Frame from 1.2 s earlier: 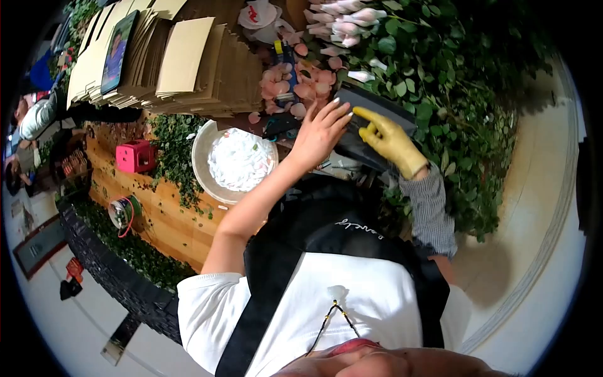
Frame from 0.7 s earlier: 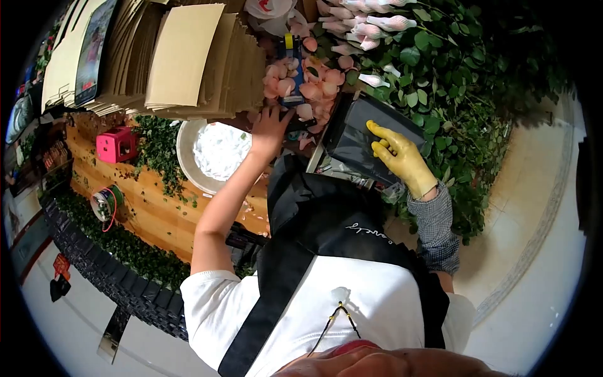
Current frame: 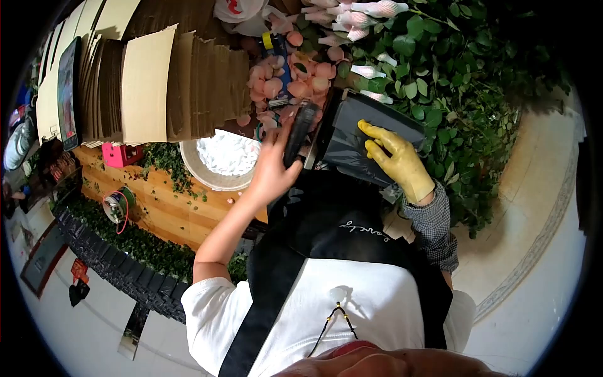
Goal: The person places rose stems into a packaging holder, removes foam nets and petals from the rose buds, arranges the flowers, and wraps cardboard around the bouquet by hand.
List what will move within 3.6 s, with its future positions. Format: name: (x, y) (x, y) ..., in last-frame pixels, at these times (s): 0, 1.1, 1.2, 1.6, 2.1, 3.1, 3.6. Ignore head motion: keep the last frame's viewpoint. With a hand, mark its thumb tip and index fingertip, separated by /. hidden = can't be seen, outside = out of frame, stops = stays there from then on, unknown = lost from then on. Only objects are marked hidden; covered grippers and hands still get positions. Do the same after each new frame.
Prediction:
black stapler: (300, 134) (294, 171) (295, 168) (298, 160) (289, 162) (307, 126) (323, 130)
black plastic sheet: (371, 139) (368, 138) (366, 137) (370, 137) (368, 138) (351, 163) (387, 165)
left hand: (298, 159)/(289, 121) (282, 164)/(300, 144) (283, 159)/(294, 144) (283, 148)/(282, 144) (278, 151)/(293, 138) (312, 131)/(318, 129) (330, 167)/(313, 120)
right hand: (369, 145)/(362, 126) (366, 151)/(361, 124) (370, 144)/(373, 110) (395, 111)/(388, 98) (395, 109)/(387, 98) (379, 137)/(372, 124) (378, 200)/(375, 164)

